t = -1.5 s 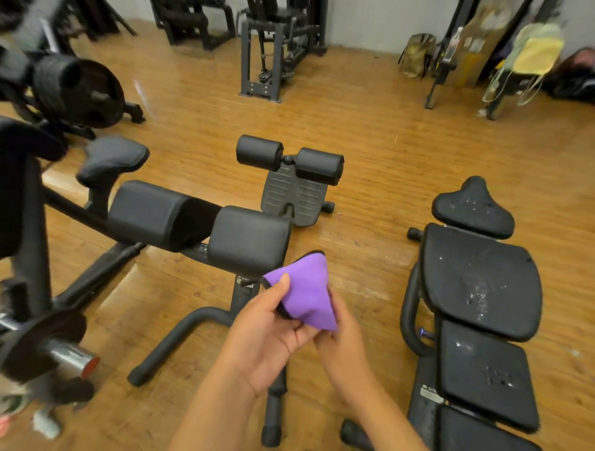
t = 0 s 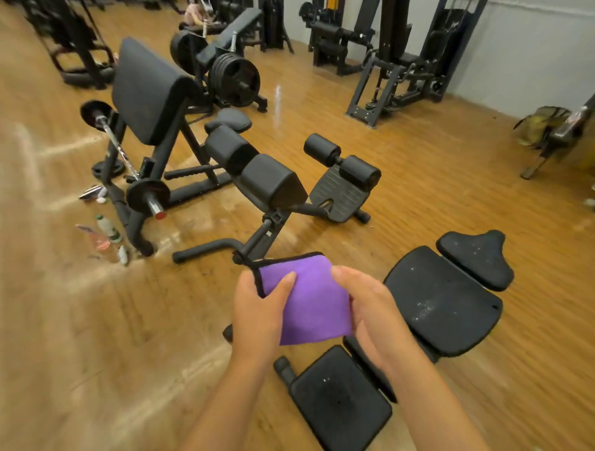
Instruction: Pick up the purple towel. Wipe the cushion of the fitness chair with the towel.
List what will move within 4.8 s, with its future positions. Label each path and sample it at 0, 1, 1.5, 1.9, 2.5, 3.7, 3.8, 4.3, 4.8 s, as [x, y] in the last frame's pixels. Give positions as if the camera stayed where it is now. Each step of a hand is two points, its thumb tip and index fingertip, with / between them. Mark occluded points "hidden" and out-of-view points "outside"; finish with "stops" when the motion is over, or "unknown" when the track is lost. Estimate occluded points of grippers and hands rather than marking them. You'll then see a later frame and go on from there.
purple towel with black trim: [307, 299] [394, 391] [322, 381] [321, 384] [327, 375] [317, 357] [322, 359] [328, 356] [352, 384]
left hand: [290, 271]/[275, 266] [333, 440]/[318, 414] [315, 419]/[300, 409] [316, 417]/[304, 404] [316, 416]/[302, 402] [314, 413]/[300, 396] [313, 413]/[299, 398] [315, 411]/[301, 395] [317, 411]/[302, 400]
right hand: [324, 273]/[322, 270] [392, 383]/[386, 381] [325, 388]/[310, 376] [323, 402]/[308, 388] [326, 394]/[312, 376] [317, 361]/[314, 358] [318, 372]/[312, 360] [320, 364]/[316, 346] [358, 421]/[337, 380]

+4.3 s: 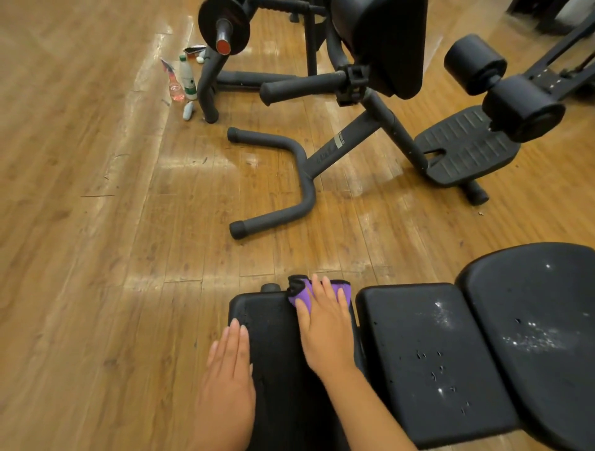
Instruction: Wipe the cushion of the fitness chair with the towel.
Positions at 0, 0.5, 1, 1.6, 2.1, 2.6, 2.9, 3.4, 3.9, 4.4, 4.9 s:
purple towel with black trim: [319, 291] [334, 360] [331, 296] [351, 423] [324, 290] outside [278, 345] [299, 424] [335, 307] [362, 423] [452, 368]
left hand: [245, 354]/[242, 318] [249, 355]/[242, 328] [245, 365]/[241, 331] [245, 363]/[238, 329] [244, 362]/[240, 327] [243, 362]/[242, 326] [238, 365]/[240, 326] [237, 365]/[242, 326] [267, 368]/[244, 334] [321, 367]/[303, 345] [370, 346]/[348, 327]
right hand: [298, 294]/[310, 268] [309, 422]/[313, 338] [330, 304]/[330, 276] outside/[336, 397] [321, 297]/[327, 271] outside/[283, 435] [263, 369]/[254, 327] outside/[274, 412] [328, 327]/[330, 293] [370, 427]/[372, 394] [450, 387]/[443, 342]

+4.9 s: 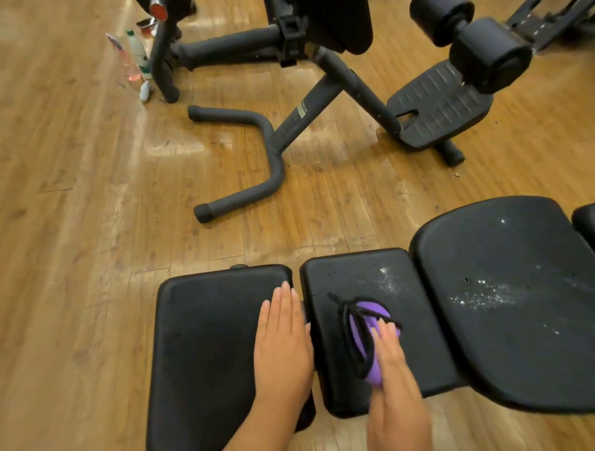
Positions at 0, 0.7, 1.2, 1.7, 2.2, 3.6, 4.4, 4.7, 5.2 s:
purple towel with black trim: [368, 335] [322, 252] [341, 334] [351, 248] [391, 260] [408, 351] [436, 349] [376, 384] [329, 297]
left hand: [305, 319]/[289, 302] [293, 331]/[287, 299] [300, 331]/[288, 298] [295, 323]/[288, 293] stops
right hand: [365, 354]/[360, 309] [314, 257]/[313, 234] [319, 371]/[316, 318] [353, 251]/[346, 252] [383, 284]/[375, 255] [427, 400]/[398, 350] [431, 386]/[427, 344] [357, 426]/[352, 368] [300, 326]/[303, 285]

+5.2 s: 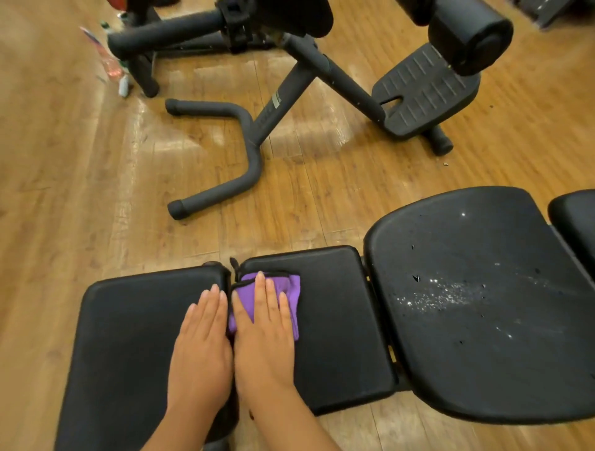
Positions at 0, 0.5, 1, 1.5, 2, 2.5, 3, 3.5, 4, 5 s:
purple towel with black trim: [266, 299] [332, 365] [340, 293] [348, 299] [422, 338] [388, 226] [411, 311] [408, 288] [389, 254] [394, 246]
left hand: [223, 329]/[218, 302] [221, 330]/[217, 298] [218, 334]/[216, 300] [319, 317]/[309, 286] [332, 316]/[320, 289] [334, 309]/[319, 287] [330, 314]/[316, 288] [331, 314]/[316, 288] [331, 315]/[316, 289] [376, 329]/[364, 296]
right hand: [232, 330]/[236, 287] [313, 397]/[314, 348] [325, 313]/[332, 290] [357, 318]/[346, 306] [427, 357]/[412, 343] [390, 234]/[388, 237] [408, 331]/[407, 319] [416, 312]/[399, 289] [394, 275]/[382, 255] [401, 266]/[388, 244]

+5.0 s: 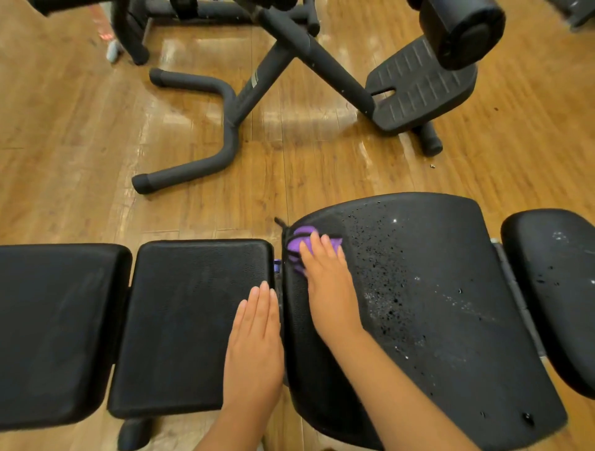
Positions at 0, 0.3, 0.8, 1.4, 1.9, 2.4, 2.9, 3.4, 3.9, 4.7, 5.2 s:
purple towel with black trim: [310, 245] [319, 402] [328, 201] [363, 383] [347, 261] [345, 205] [375, 392] [366, 234] [373, 240] [405, 315] [384, 189]
left hand: [269, 331]/[266, 294] [271, 332]/[267, 296] [270, 329]/[268, 291] [273, 330]/[266, 295] [272, 330]/[267, 295] [271, 329]/[266, 293] [273, 330]/[267, 295] [276, 316]/[273, 288] [272, 328]/[264, 296] [274, 326]/[273, 292] [268, 324]/[270, 295]
right hand: [312, 267]/[305, 242] [330, 405]/[324, 367] [331, 208]/[328, 191] [371, 406]/[351, 382] [356, 277]/[342, 254] [350, 217]/[339, 195] [384, 415]/[366, 395] [377, 253]/[365, 227] [382, 261]/[371, 235] [407, 340]/[398, 304] [387, 201]/[381, 179]

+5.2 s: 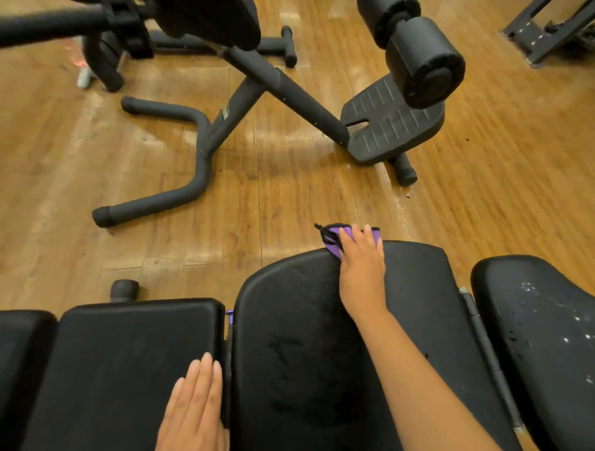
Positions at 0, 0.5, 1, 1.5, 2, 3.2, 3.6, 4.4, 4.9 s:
purple towel with black trim: [347, 238] [262, 266] [246, 361] hidden hidden [359, 262] outside [380, 249] [427, 401]
right hand: [350, 251]/[344, 227] [260, 279]/[249, 270] [231, 397]/[221, 384] unknown

